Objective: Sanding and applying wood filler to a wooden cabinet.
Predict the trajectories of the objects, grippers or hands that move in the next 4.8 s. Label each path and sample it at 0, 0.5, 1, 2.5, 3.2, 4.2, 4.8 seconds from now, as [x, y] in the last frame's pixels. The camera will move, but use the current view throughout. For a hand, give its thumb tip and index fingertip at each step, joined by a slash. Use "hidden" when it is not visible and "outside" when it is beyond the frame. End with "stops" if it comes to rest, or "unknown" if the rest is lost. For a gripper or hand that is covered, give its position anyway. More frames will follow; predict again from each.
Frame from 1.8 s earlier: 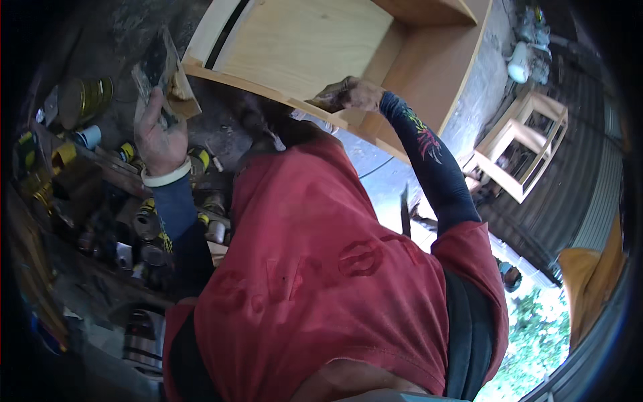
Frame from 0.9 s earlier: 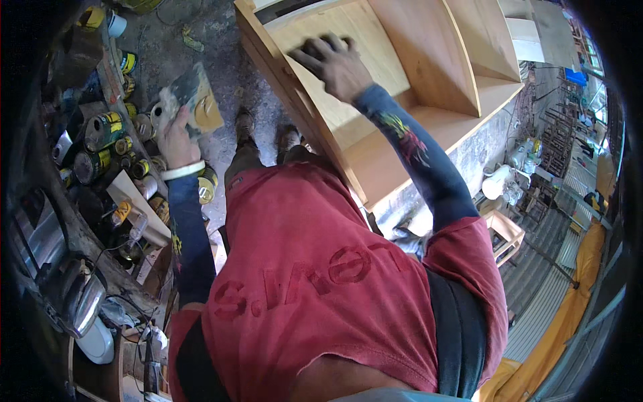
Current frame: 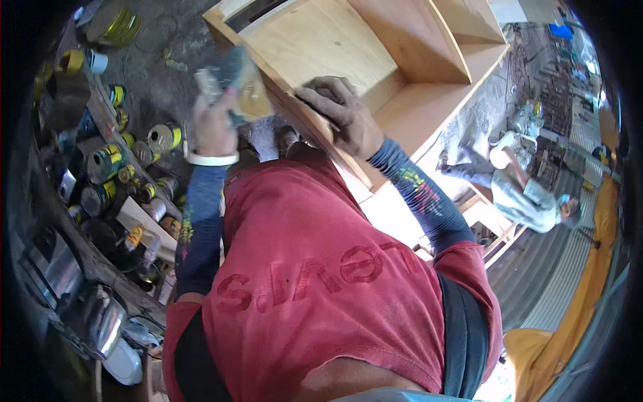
wooden cabinet: [387, 65] [387, 65] [387, 65] [421, 33] [438, 49] [427, 51] [427, 51]
wide metal scraper with a blob of wood filler: [237, 85] [344, 48] [455, 137] [526, 109] [485, 126] [489, 128] [486, 121]
small metal putty blade: [309, 98] [341, 102] [465, 171] [528, 114] [512, 27] [487, 5] [496, 16]
left hand: [236, 93]/[236, 80] [335, 49]/[331, 39] [458, 139]/[456, 121] [490, 59]/[488, 57] [485, 125]/[483, 124] stops
right hand: [318, 135]/[294, 102] [338, 129]/[340, 95] [447, 193]/[461, 174] [530, 116]/[525, 111] [513, 31]/[511, 25] [492, 10]/[485, 1] [497, 24]/[494, 14]

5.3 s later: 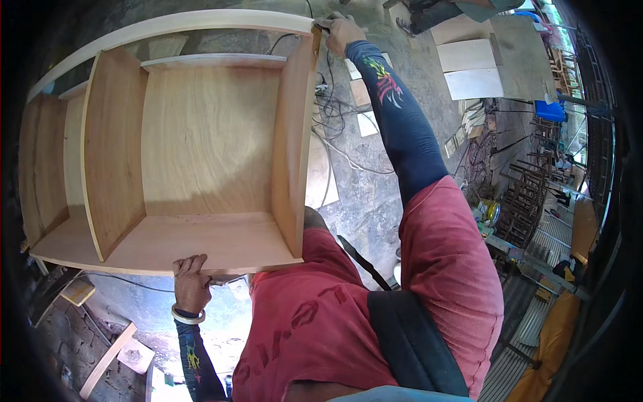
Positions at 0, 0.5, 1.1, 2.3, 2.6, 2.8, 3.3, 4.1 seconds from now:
wide metal scraper with a blob of wood filler: [225, 280] [221, 273] [215, 277] [215, 264] [216, 262] [215, 264] [215, 269] [202, 265]
small metal putty blade: [321, 25] [309, 138] [316, 33] [307, 104] [297, 205] [304, 189] [321, 97] [253, 287]
left hand: [207, 284]/[209, 281] [203, 278]/[203, 276] [201, 279]/[200, 278] [204, 269]/[202, 268] [203, 268]/[202, 267] [200, 269]/[198, 268] [204, 278]/[203, 275] [198, 283]/[189, 266]
right hand: [332, 39]/[317, 21] [317, 145]/[303, 131] [318, 50]/[316, 36] [310, 121]/[301, 105] [302, 214]/[290, 200] [309, 203]/[296, 188] [318, 115]/[306, 90] [280, 285]/[253, 309]

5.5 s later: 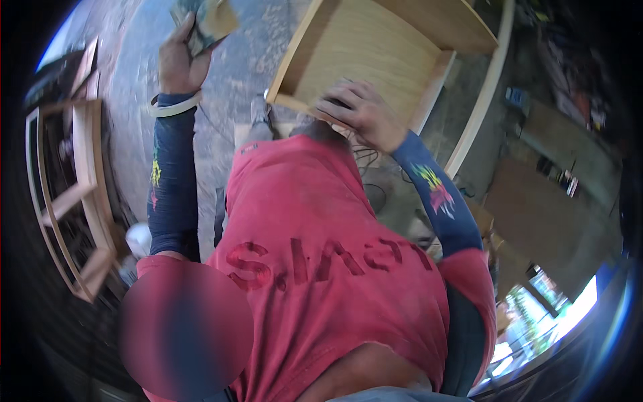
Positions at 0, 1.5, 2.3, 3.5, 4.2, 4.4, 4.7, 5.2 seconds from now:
wide metal scraper with a blob of wood filler: [206, 20] [249, 91] [225, 76] outside outside hidden hidden outside
small metal putty blade: [332, 113] [357, 114] [347, 90] [379, 21] outside [420, 5] [483, 46] [495, 64]
left hand: [203, 27]/[215, 13] [236, 97]/[241, 89] [217, 79]/[215, 67] outside outside unknown
right hand: [349, 121]/[322, 105] [364, 136]/[346, 126] [346, 115]/[328, 107] [371, 53]/[382, 17] outside [406, 7]/[414, 1] [481, 47]/[477, 49] [489, 63]/[491, 65]

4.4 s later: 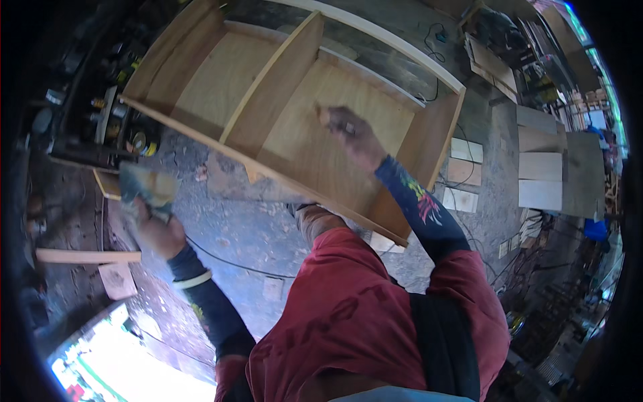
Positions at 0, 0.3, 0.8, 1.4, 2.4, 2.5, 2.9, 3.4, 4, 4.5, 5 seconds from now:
wide metal scraper with a blob of wood filler: [148, 189] [148, 126] [189, 113] [205, 113] [208, 110] [205, 110] [207, 110] [205, 106] [212, 103] hidden hidden
small metal putty blade: [327, 117] [328, 35] [332, 15] [334, 20] [323, 31] [303, 44] [247, 107] [285, 84] [240, 108] [235, 122] [231, 117]
left hand: [148, 200]/[141, 190] [142, 132]/[152, 122] [194, 113]/[195, 105] [191, 125]/[198, 107] [195, 122]/[200, 105] [195, 122]/[200, 106] [196, 121]/[201, 106] [195, 114]/[200, 105] [202, 113]/[204, 105] [182, 100]/[182, 94] [182, 91]/[185, 93]
right hand: [333, 131]/[321, 121] [332, 38]/[333, 41] [333, 22]/[334, 20] [325, 27]/[329, 24] [322, 37]/[319, 30] [306, 49]/[303, 41] [250, 116]/[249, 99] [285, 99]/[279, 75] [243, 130]/[231, 103] [255, 115]/[236, 135] [248, 111]/[238, 129]

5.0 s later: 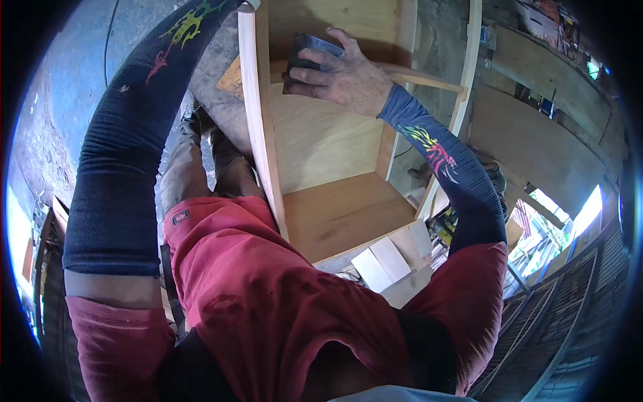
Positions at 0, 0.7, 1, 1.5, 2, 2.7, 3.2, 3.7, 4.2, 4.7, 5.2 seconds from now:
wooden cabinet: [337, 100] [337, 100] [337, 100] [337, 100] [337, 100] [340, 73] [337, 81] [279, 96] [287, 97] [308, 58] [307, 53]
wide metal scraper with a blob of wood filler: hidden hidden hidden outside outside outside outside outside outside [212, 46] [299, 156]
small metal putty blade: [309, 62] [291, 56] [338, 53] [361, 94] [354, 85] [319, 224] [248, 194] [257, 286] [181, 242] [178, 201] [247, 189]
left hand: outside outside outside outside outside outside outside outside outside [195, 48]/[203, 44] [288, 149]/[300, 141]
right hand: [328, 85]/[297, 85] [313, 79]/[286, 84] [361, 75]/[331, 78] [352, 114]/[352, 82] [340, 100]/[354, 80] [315, 224]/[319, 222] [244, 192]/[259, 193] [254, 278]/[259, 276] [188, 238]/[180, 223] [172, 189]/[178, 191] [217, 203]/[252, 187]

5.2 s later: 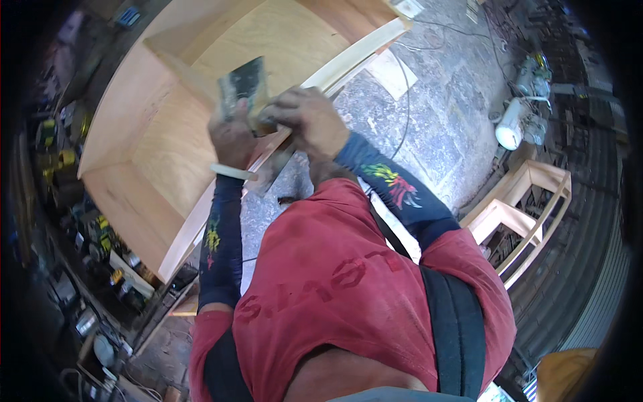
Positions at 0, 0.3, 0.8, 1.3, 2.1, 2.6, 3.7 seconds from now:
wide metal scraper with a blob of wood filler: [244, 90] [171, 32] [215, 59] [209, 58] [216, 51] [217, 54] [194, 79]
small metal putty blade: [269, 118] [353, 61] [404, 35] [407, 40] [356, 59] [372, 68] [309, 105]
left hand: [238, 102]/[236, 95] [178, 48]/[177, 44] [208, 67]/[208, 64] [205, 67]/[204, 67] [210, 62]/[208, 63] [211, 60]/[208, 61] [183, 96]/[192, 96]
right hand: [291, 135]/[265, 116] [358, 78]/[348, 61] [398, 45]/[402, 36] [404, 44]/[409, 40] [355, 75]/[353, 58] [371, 88]/[369, 69] [308, 119]/[301, 98]

